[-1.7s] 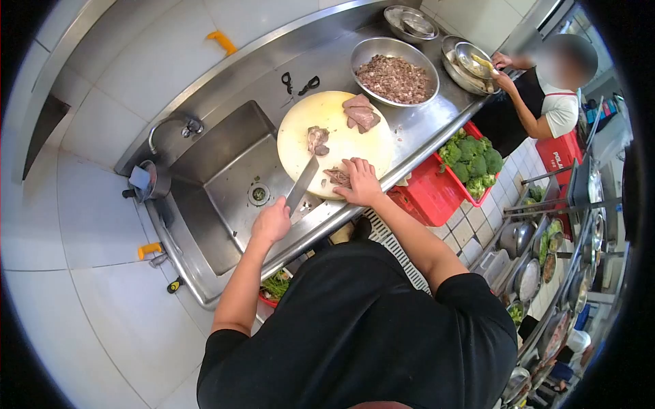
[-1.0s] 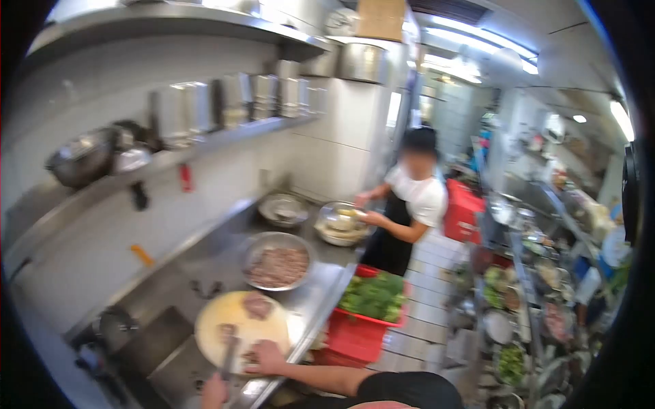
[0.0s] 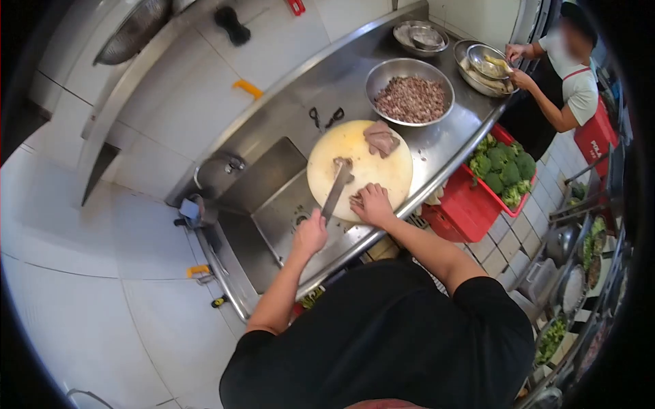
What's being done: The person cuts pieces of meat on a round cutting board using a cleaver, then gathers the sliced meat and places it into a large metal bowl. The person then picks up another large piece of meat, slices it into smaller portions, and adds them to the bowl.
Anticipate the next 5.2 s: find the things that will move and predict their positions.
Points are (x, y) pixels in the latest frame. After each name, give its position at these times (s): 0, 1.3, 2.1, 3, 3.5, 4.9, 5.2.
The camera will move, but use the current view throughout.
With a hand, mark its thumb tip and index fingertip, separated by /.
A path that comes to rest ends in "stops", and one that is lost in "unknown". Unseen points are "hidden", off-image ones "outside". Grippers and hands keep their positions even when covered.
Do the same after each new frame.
steel cleaver with wooden handle: (334, 194) (350, 203) (358, 202) (352, 188) (356, 205) (356, 193) (349, 186)
left hand: (323, 219)/(318, 217) (339, 225)/(334, 223) (348, 224)/(343, 221) (341, 208)/(335, 207) (345, 228)/(339, 226) (347, 211)/(341, 211) (339, 205)/(335, 204)
right hand: (353, 208)/(360, 194) (360, 205)/(362, 201) (367, 205)/(368, 202) (367, 212)/(370, 197) (367, 207)/(368, 203) (364, 205)/(366, 199) (373, 202)/(373, 199)

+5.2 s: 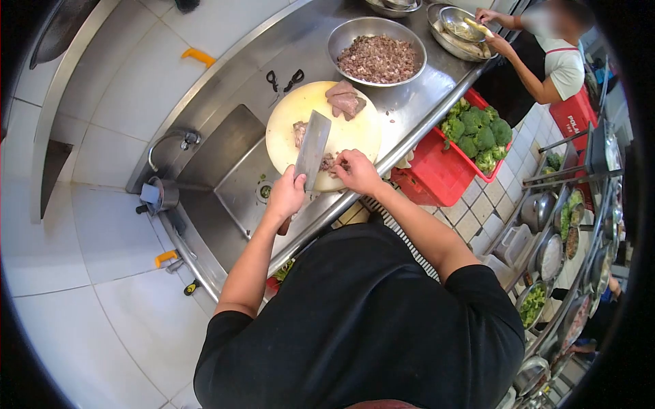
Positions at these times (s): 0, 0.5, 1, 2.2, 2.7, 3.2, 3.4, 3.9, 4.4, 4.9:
steel cleaver with wooden handle: (311, 153) (322, 171) (327, 163) (334, 169) (338, 158) (337, 164) (338, 171) (342, 171) (347, 169) (350, 169)
left hand: (301, 175)/(297, 173) (306, 196)/(300, 194) (313, 186)/(307, 184) (324, 194)/(316, 191) (328, 182)/(322, 180) (325, 190)/(319, 188) (328, 196)/(321, 194) (329, 198)/(323, 196) (336, 195)/(328, 191) (336, 195)/(330, 193)
right hand: (338, 169)/(339, 166) (337, 172)/(339, 168) (340, 173)/(340, 168) (349, 168)/(349, 164) (353, 169)/(355, 153) (351, 168)/(352, 160) (353, 168)/(353, 162) (356, 171)/(357, 165) (361, 172)/(361, 166) (364, 171)/(364, 163)

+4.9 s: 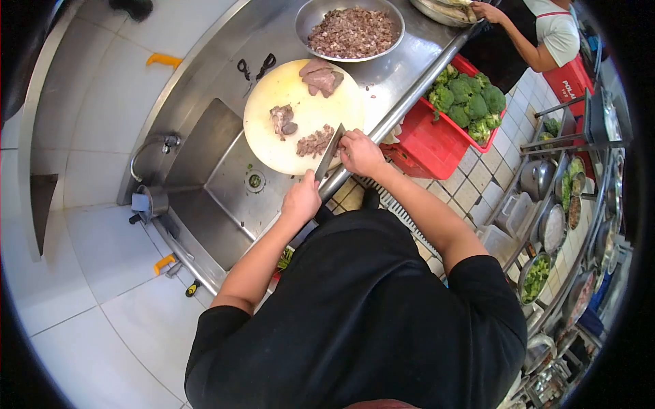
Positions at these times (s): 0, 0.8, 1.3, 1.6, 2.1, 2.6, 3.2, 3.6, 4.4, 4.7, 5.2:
steel cleaver with wooden handle: (329, 154) (330, 150) (290, 157) (273, 181) (312, 168) (326, 84) (247, 67) (248, 158) (290, 152) stops
bunch of cut meat pieces: (315, 142) (314, 143) (323, 141) (308, 146) (316, 137) (335, 58) (337, 5) hidden hidden hidden hidden
triangular slice of cooked meat: (322, 80) (322, 80) (322, 80) (322, 80) (322, 80) (322, 80) (322, 80) (321, 83) (320, 105) (324, 139) (309, 146)
left hand: (317, 184)/(310, 182) (315, 178)/(309, 176) (283, 180)/(282, 173) (272, 199)/(272, 198) (325, 174)/(324, 174) (342, 115)/(336, 101) (256, 91)/(252, 91) (256, 180)/(254, 181) (286, 172)/(284, 171) (281, 174)/(278, 172) (284, 173)/(276, 168)
right hand: (345, 154)/(344, 147) (349, 150)/(348, 149) (332, 148)/(346, 122) (303, 146)/(325, 119) (302, 141)/(318, 121) (319, 59)/(338, 37) outside (309, 86)/(312, 75) (318, 114)/(315, 110) (321, 143)/(325, 125) (304, 139)/(311, 130)

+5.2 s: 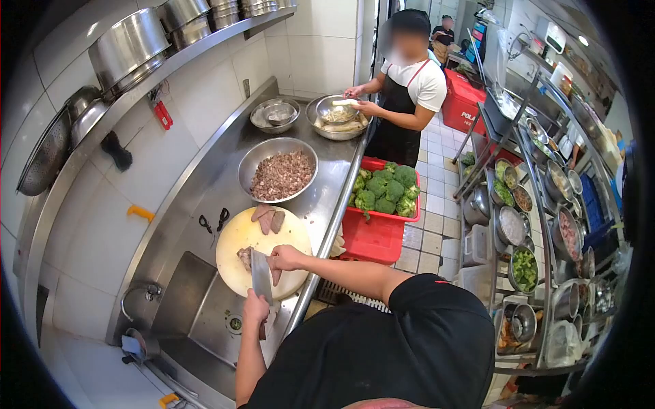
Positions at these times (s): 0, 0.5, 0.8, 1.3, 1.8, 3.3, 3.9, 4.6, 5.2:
steel cleaver with wooden handle: (261, 278) (261, 276) (261, 275) (261, 275) (261, 276) (259, 274) (268, 270) (275, 283) (276, 264)
left hand: (263, 296)/(255, 295) (262, 295)/(254, 291) (263, 294)/(254, 292) (265, 295)/(257, 293) (263, 298)/(256, 296) (262, 297)/(256, 296) (271, 293)/(265, 292) (278, 302)/(271, 302) (281, 287)/(274, 286)
right hand: (270, 266)/(273, 259) (272, 254)/(274, 251) (287, 279)/(282, 273) (272, 240)/(254, 229) (268, 208)/(265, 199) (293, 269)/(289, 263) (285, 268)/(282, 265) stops

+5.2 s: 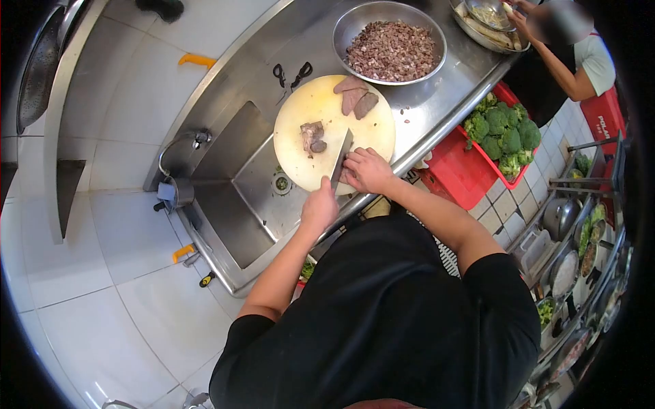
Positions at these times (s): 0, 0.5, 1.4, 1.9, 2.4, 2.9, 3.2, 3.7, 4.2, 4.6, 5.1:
steel cleaver with wooden handle: (340, 162) (339, 156) (339, 171) (347, 172) (348, 174) (328, 171) (330, 175) (337, 177) (345, 173) (347, 173) (356, 159)
triangular slice of cooked meat: (345, 172) (345, 172) (347, 172) (344, 157) (330, 152) stops
dark oval slice of cooked meat: (365, 105) (365, 105) (365, 105) (365, 105) (360, 103) (350, 133) (353, 173) (348, 172) (351, 175) (352, 173) (356, 170)
left hand: (333, 192)/(326, 186) (329, 186)/(322, 182) (330, 202)/(324, 197) (337, 203)/(330, 197) (337, 200)/(331, 197) (321, 195)/(316, 194) (322, 204)/(316, 203) (328, 208)/(322, 204) (335, 205)/(329, 201) (337, 203)/(331, 201) (344, 186)/(337, 183)
right hand: (350, 176)/(348, 167) (350, 177)/(349, 168) (356, 179)/(356, 176) (362, 177)/(359, 175) (367, 107)/(363, 99) (358, 137)/(353, 129) (360, 182)/(354, 167) (353, 180)/(353, 171) (357, 181)/(355, 171) (359, 180)/(359, 174) (365, 179)/(362, 174)

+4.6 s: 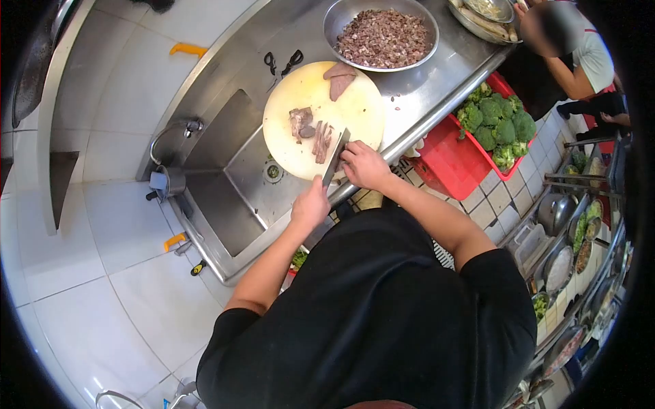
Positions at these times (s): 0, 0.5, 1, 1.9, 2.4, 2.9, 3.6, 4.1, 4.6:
steel cleaver with wooden handle: (335, 158) (343, 145) (339, 161) (331, 146) (340, 144) (328, 149) (321, 160) (323, 154) (325, 154)
dark oval slice of cooked meat: (341, 160) (344, 157) (341, 147) (326, 138) stops
long slice of cooked meat: (339, 86) (339, 86) (339, 86) (339, 86) (339, 86) (334, 87) (334, 80) (350, 155) (346, 158)
left hand: (325, 189)/(318, 187) (331, 172)/(324, 169) (325, 191)/(319, 187) (324, 169)/(317, 167) (329, 173)/(322, 172) (319, 173)/(314, 171) (310, 186)/(305, 182) (312, 183)/(307, 174) (318, 185)/(311, 177)
right hand: (347, 166)/(347, 160) (352, 165)/(350, 160) (357, 160)/(356, 157) (358, 156)/(353, 149) (455, 0)/(450, 5) (338, 94)/(326, 78) (338, 66)/(338, 63) (353, 174)/(346, 154) (350, 161)/(346, 150)

